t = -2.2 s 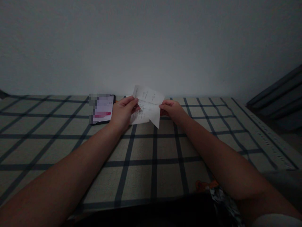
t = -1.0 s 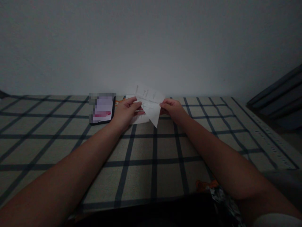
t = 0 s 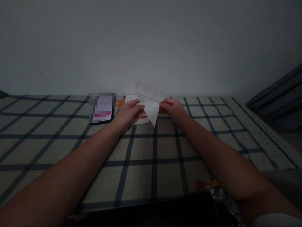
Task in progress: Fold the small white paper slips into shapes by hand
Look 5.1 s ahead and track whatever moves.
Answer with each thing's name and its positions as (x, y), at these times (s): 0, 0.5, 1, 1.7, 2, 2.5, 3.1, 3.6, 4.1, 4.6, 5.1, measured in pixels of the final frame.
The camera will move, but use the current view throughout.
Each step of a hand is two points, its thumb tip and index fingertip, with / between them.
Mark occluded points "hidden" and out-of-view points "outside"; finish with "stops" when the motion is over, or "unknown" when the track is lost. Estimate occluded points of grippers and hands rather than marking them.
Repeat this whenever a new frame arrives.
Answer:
left hand: (147, 107)/(145, 107) (147, 110)/(147, 109) (149, 110)/(150, 108) (146, 108)/(146, 108) (146, 108)/(146, 108) (147, 110)/(148, 110) (149, 112)/(150, 108) (148, 112)/(147, 111) (149, 114)/(148, 112) (149, 116)/(151, 111) (150, 115)/(152, 108)

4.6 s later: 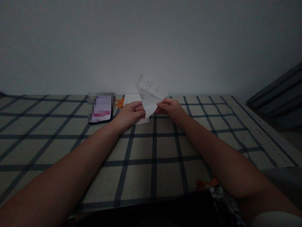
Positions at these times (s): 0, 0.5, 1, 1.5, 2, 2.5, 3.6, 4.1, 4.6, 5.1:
white printed paper slip: (150, 97) (151, 97) (149, 101) (148, 104) (151, 97) (149, 100) (151, 99) stops
left hand: (149, 115)/(150, 110) (150, 115)/(152, 107) (144, 100)/(141, 106) (137, 97)/(133, 106) (141, 103)/(138, 97) (146, 107)/(142, 101) (151, 111)/(146, 112) (152, 113)/(150, 111) stops
right hand: (155, 104)/(159, 107) (156, 103)/(159, 106) (155, 107)/(156, 107) (158, 101)/(161, 105) (163, 97)/(163, 95) (160, 102)/(159, 99) (157, 101)/(156, 102) (159, 99)/(158, 100) (159, 99)/(158, 101) (155, 105)/(155, 105)

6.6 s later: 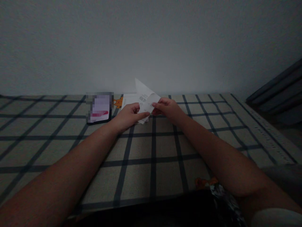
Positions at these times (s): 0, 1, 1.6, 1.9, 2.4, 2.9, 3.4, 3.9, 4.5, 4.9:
white printed paper slip: (146, 101) (145, 105) (144, 106) (144, 107) (143, 106) (142, 105) (143, 105) (142, 103) (142, 102) (141, 101)
left hand: (151, 114)/(150, 111) (151, 114)/(150, 113) (151, 114)/(151, 114) (151, 115)/(150, 115) (150, 113)/(149, 114) (149, 112)/(148, 112) (148, 108)/(148, 107) (148, 106)/(146, 107) (146, 106)/(141, 113) (146, 105)/(141, 112)

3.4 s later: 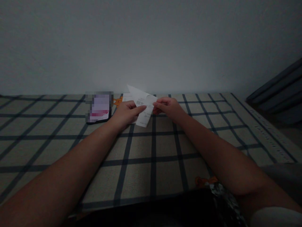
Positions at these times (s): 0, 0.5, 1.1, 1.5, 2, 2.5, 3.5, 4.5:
white printed paper slip: (143, 104) (142, 103) (142, 101) (141, 101) (138, 98) (137, 97) (137, 96) (143, 109)
left hand: (148, 107)/(148, 107) (147, 105)/(146, 107) (146, 105)/(141, 112) (146, 105)/(141, 112) (145, 103)/(141, 107) (142, 101)/(140, 108) (143, 102)/(141, 106) (148, 106)/(146, 104)
right hand: (152, 104)/(153, 107) (150, 107)/(152, 109) (151, 107)/(151, 108) (150, 108)/(150, 108) (149, 112)/(148, 110) (149, 114)/(149, 113) (149, 108)/(154, 116) (150, 108)/(153, 110)

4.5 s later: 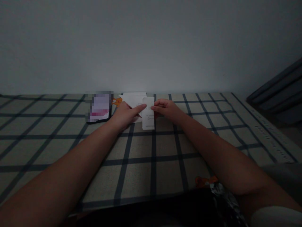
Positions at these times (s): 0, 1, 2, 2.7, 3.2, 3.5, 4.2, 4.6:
white printed paper slip: (143, 108) (144, 111) (144, 111) (142, 105) (141, 102) (147, 101) (148, 109) (150, 108)
left hand: (148, 106)/(146, 103) (141, 96)/(144, 98) (148, 106)/(144, 101) (145, 102)/(142, 102) (143, 100)/(139, 101) (131, 91)/(140, 97) (148, 107)/(148, 106) (148, 109)/(149, 105)
right hand: (150, 108)/(153, 109) (152, 104)/(153, 104) (152, 104)/(154, 107) (150, 108)/(151, 108) (151, 109)/(152, 109) (156, 103)/(157, 104) (157, 103)/(157, 103) (160, 101)/(159, 101)

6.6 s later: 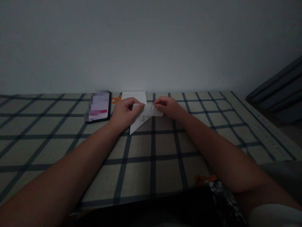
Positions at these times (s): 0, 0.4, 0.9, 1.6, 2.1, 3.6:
white printed paper slip: (143, 114) (141, 111) (141, 109) (144, 113) (147, 111) (151, 117)
left hand: (143, 105)/(142, 108) (140, 103)/(138, 106) (138, 102)/(137, 105) (141, 106)/(141, 106) (137, 105)/(139, 104) (152, 110)/(152, 110)
right hand: (154, 106)/(154, 107) (157, 104)/(158, 106) (161, 102)/(160, 102) (152, 106)/(154, 109) (155, 103)/(157, 106) (148, 111)/(152, 111)

